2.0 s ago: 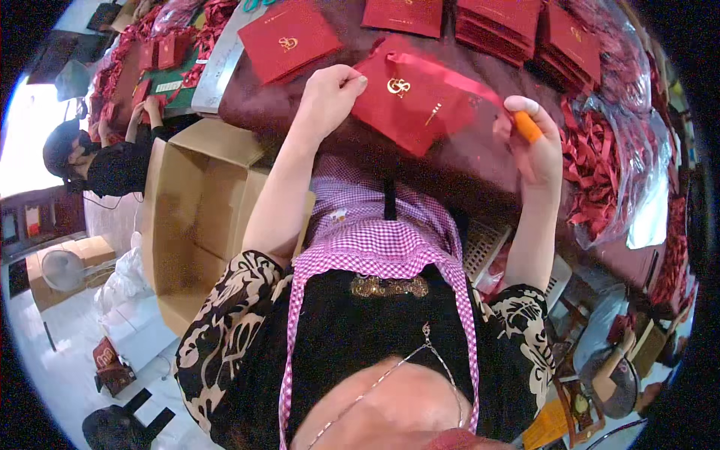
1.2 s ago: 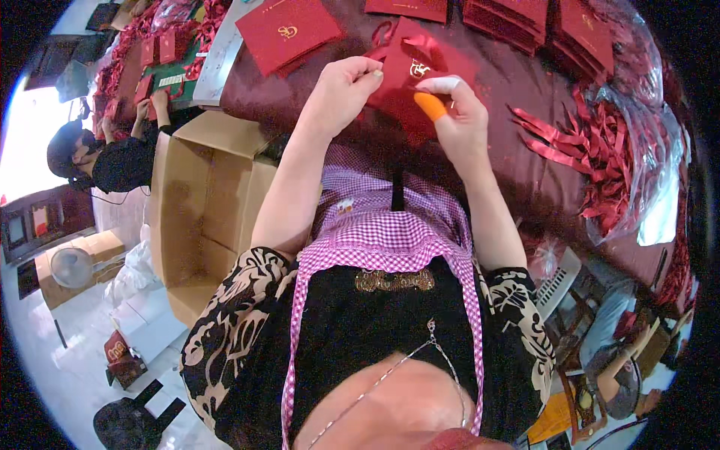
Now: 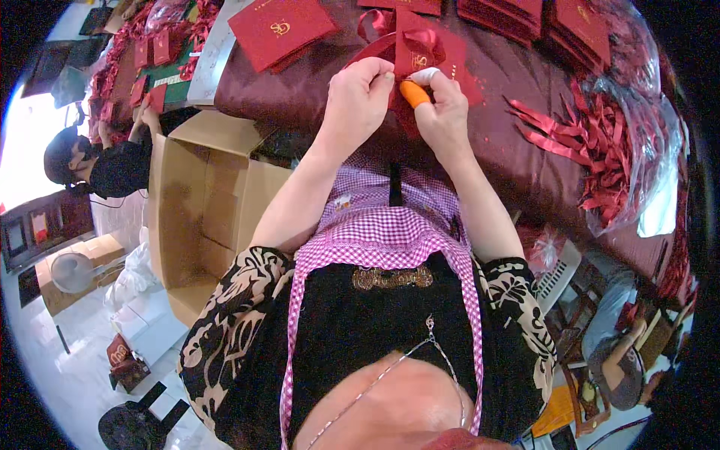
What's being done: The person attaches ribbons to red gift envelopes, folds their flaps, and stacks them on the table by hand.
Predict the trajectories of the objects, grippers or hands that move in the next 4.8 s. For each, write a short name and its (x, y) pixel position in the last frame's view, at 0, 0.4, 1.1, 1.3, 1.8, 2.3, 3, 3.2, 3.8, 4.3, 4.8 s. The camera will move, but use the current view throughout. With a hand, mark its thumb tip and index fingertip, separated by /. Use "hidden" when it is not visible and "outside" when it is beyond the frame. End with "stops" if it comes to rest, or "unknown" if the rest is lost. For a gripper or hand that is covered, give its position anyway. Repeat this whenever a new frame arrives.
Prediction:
red paper gift bag with gold logo: (430, 62) (434, 55) (444, 99) (443, 127) (442, 154) (448, 125) (420, 135) (422, 134) (410, 81) outside outside
red satin ribbon: (428, 43) (434, 44) (444, 75) (421, 76) (399, 95) (436, 70) (439, 93) (436, 89) (413, 40) hidden hidden
left hand: (388, 77)/(389, 72) (388, 77)/(391, 69) (408, 90)/(412, 85) (413, 100)/(414, 93) (366, 57)/(377, 62) (383, 100)/(385, 98) (391, 98)/(407, 96) (387, 96)/(404, 94) (375, 59)/(389, 61) outside outside
right hand: (406, 89)/(412, 82) (415, 89)/(419, 79) (459, 73)/(459, 58) (442, 90)/(433, 81) (454, 125)/(451, 123) (477, 91)/(472, 82) (492, 60)/(477, 43) (475, 81)/(465, 77) (448, 141)/(422, 95) outside (417, 12)/outside

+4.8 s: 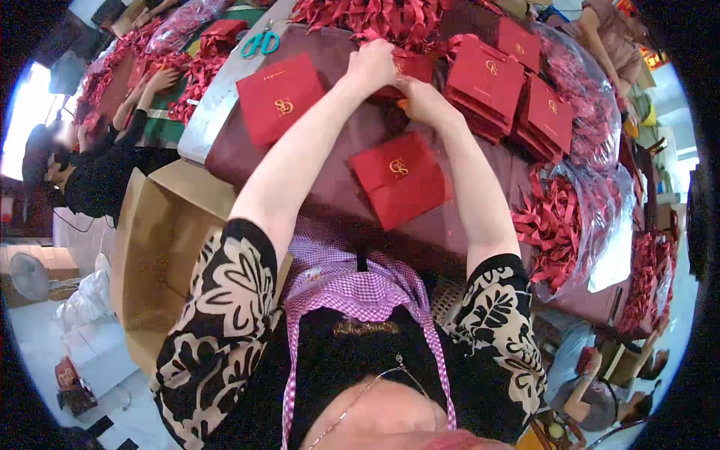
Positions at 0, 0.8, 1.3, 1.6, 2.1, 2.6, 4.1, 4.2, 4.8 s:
red paper gift bag with gold logo: (407, 70) (407, 105) stops
red paper gift bag with gold logo: (399, 179) (399, 179) (418, 188) (417, 199) (410, 215) (412, 221) (433, 259) (434, 260) (430, 265)
red satin ribbon: hidden hidden (485, 202) (486, 198) (489, 210) (484, 210) (480, 219) stops
left hand: (392, 58)/(390, 51) (394, 63)/(392, 45) (387, 157)/(374, 142) (381, 163)/(368, 152) (367, 168)/(359, 160) (373, 170)/(369, 166) (397, 194)/(397, 187) (397, 193)/(397, 186) (392, 182)/(400, 168)
right hand: (405, 102)/(391, 78) (434, 173)/(430, 150) (494, 212)/(497, 200) (469, 197)/(471, 182) (441, 194)/(450, 175) (435, 183)/(439, 174) (414, 187)/(412, 180) stops

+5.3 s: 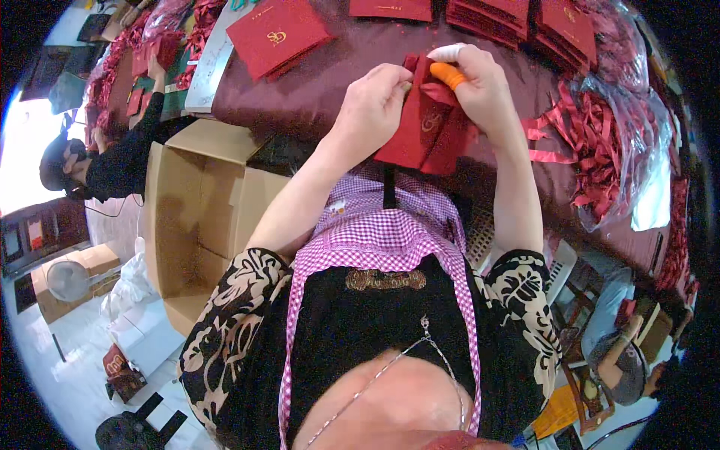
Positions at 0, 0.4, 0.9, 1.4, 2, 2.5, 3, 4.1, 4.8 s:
red paper gift bag with gold logo: (428, 121) (436, 113) (438, 112) (392, 75) (404, 95) (422, 92) (426, 81) (434, 71) (448, 83)
red satin ribbon: (444, 96) (450, 85) (449, 82) (405, 52) (423, 72) (421, 59) (427, 55) (404, 54) (428, 52)
left hand: (405, 83)/(408, 77) (347, 53)/(356, 55) (398, 100)/(391, 91) (355, 78)/(349, 77) (367, 93)/(369, 91) (386, 107)/(393, 89) (394, 108)/(399, 87) (405, 117)/(417, 94) (423, 101)/(425, 95)
right hand: (441, 65)/(434, 54) (467, 67)/(460, 57) (459, 60)/(450, 52) (543, 137)/(541, 127) (480, 118)/(472, 108) (446, 110)/(442, 95) (422, 112)/(425, 100) (438, 113)/(445, 109) (471, 99)/(469, 79)

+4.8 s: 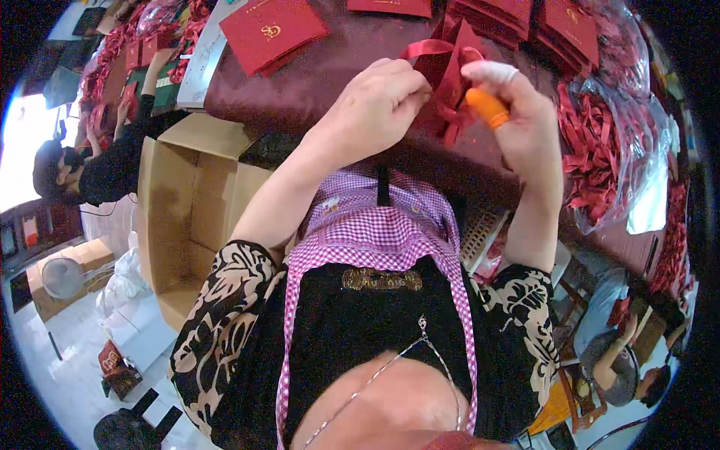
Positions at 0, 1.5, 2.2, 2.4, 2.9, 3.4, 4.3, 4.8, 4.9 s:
red paper gift bag with gold logo: (448, 81) (442, 131) (430, 127) (407, 106) (420, 106) (407, 103) (404, 119) (409, 118) (410, 119)
red satin ribbon: (428, 48) (413, 73) (431, 82) (396, 59) (369, 25) (358, 45) (372, 50) (380, 48) (381, 46)
red satin ribbon: (550, 165) (550, 165) (550, 165) (550, 165) (550, 165) (563, 171) (507, 108) (509, 110) (511, 113)
left hand: (421, 99)/(423, 93) (415, 120)/(425, 120) (397, 102)/(411, 101) (381, 86)/(388, 69) (380, 69)/(374, 63) (377, 68)/(377, 63) (395, 89)/(389, 80) (396, 92)/(394, 77) (397, 91)/(395, 76)
right hand: (471, 98)/(470, 77) (498, 86)/(491, 69) (498, 85)/(498, 73) (429, 168)/(435, 107) (455, 140)/(456, 111) (507, 170)/(516, 162) (421, 90)/(424, 80) (422, 94)/(427, 89) (423, 94)/(429, 89)

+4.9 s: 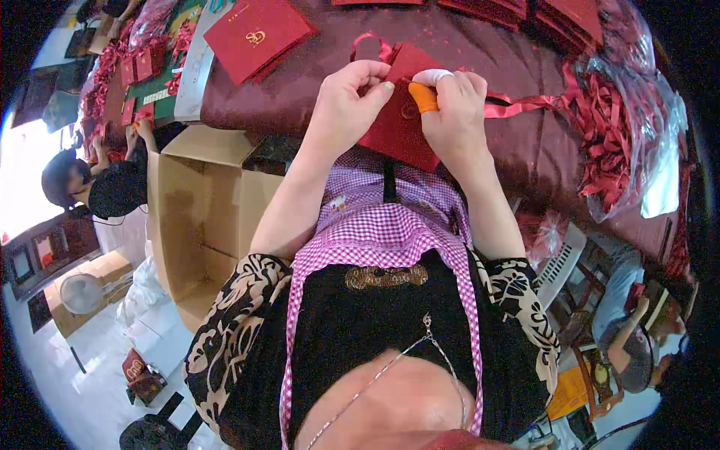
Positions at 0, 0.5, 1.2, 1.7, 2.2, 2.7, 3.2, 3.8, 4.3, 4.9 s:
red paper gift bag with gold logo: (407, 115) (405, 122) (415, 118) (427, 125) (440, 127) (434, 116) (398, 94) (410, 89) (415, 88) (415, 79)
red satin ribbon: (369, 42) (371, 46) (392, 55) (397, 63) (438, 62) (429, 51) (402, 28) (395, 17) hidden hidden
red satin ribbon: (509, 109) (510, 112) (519, 118) (534, 118) (414, 76) (446, 85) (428, 77) (436, 67) (443, 68) (421, 63)
left hand: (390, 87)/(388, 71) (394, 90)/(389, 76) (400, 85)/(401, 72) (405, 92)/(407, 84) (347, 59)/(353, 59) (381, 87)/(376, 74) (356, 81)/(350, 82) (372, 80)/(358, 77) (367, 82)/(368, 67) (380, 93)/(387, 74)
right hand: (418, 88)/(423, 83) (422, 92)/(424, 82) (430, 91)/(429, 83) (443, 65)/(439, 51) (471, 71)/(469, 64) (461, 61)/(456, 52) (555, 105)/(553, 95) (494, 91)/(492, 80) (480, 109)/(479, 91) (424, 104)/(422, 95)

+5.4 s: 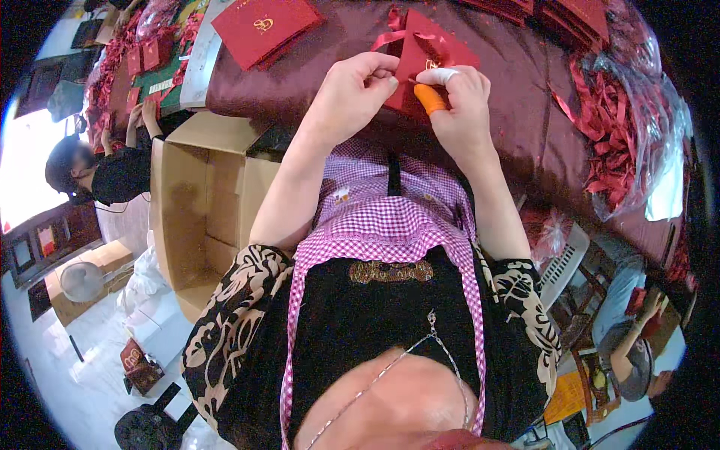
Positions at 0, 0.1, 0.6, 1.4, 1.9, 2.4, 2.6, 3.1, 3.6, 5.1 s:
red paper gift bag with gold logo: (430, 58) (430, 59) (430, 59) (426, 57) (439, 64) (447, 122) (442, 134) (454, 162) (442, 133) (434, 136)
red satin ribbon: (394, 19) (394, 19) (394, 19) (390, 22) hidden hidden hidden hidden hidden (415, 60)
red satin ribbon: (430, 43) (430, 43) (437, 43) (431, 35) (443, 43) (450, 84) (452, 102) (455, 145) (406, 83) (451, 98)
left hand: (393, 79)/(401, 65) (394, 81)/(399, 65) (394, 81)/(400, 67) (398, 80)/(403, 67) (410, 90)/(415, 79) (421, 98)/(424, 91) (412, 102)/(418, 94) (424, 121)/(429, 119) (371, 58)/(378, 60) (413, 105)/(420, 112)
right hand: (424, 89)/(424, 79) (424, 89)/(425, 78) (430, 91)/(427, 81) (435, 84)/(432, 78) (434, 95)/(437, 84) (453, 78)/(433, 59) (456, 91)/(444, 85) (456, 108)/(448, 104) (463, 114)/(457, 112) (440, 62)/(436, 66)

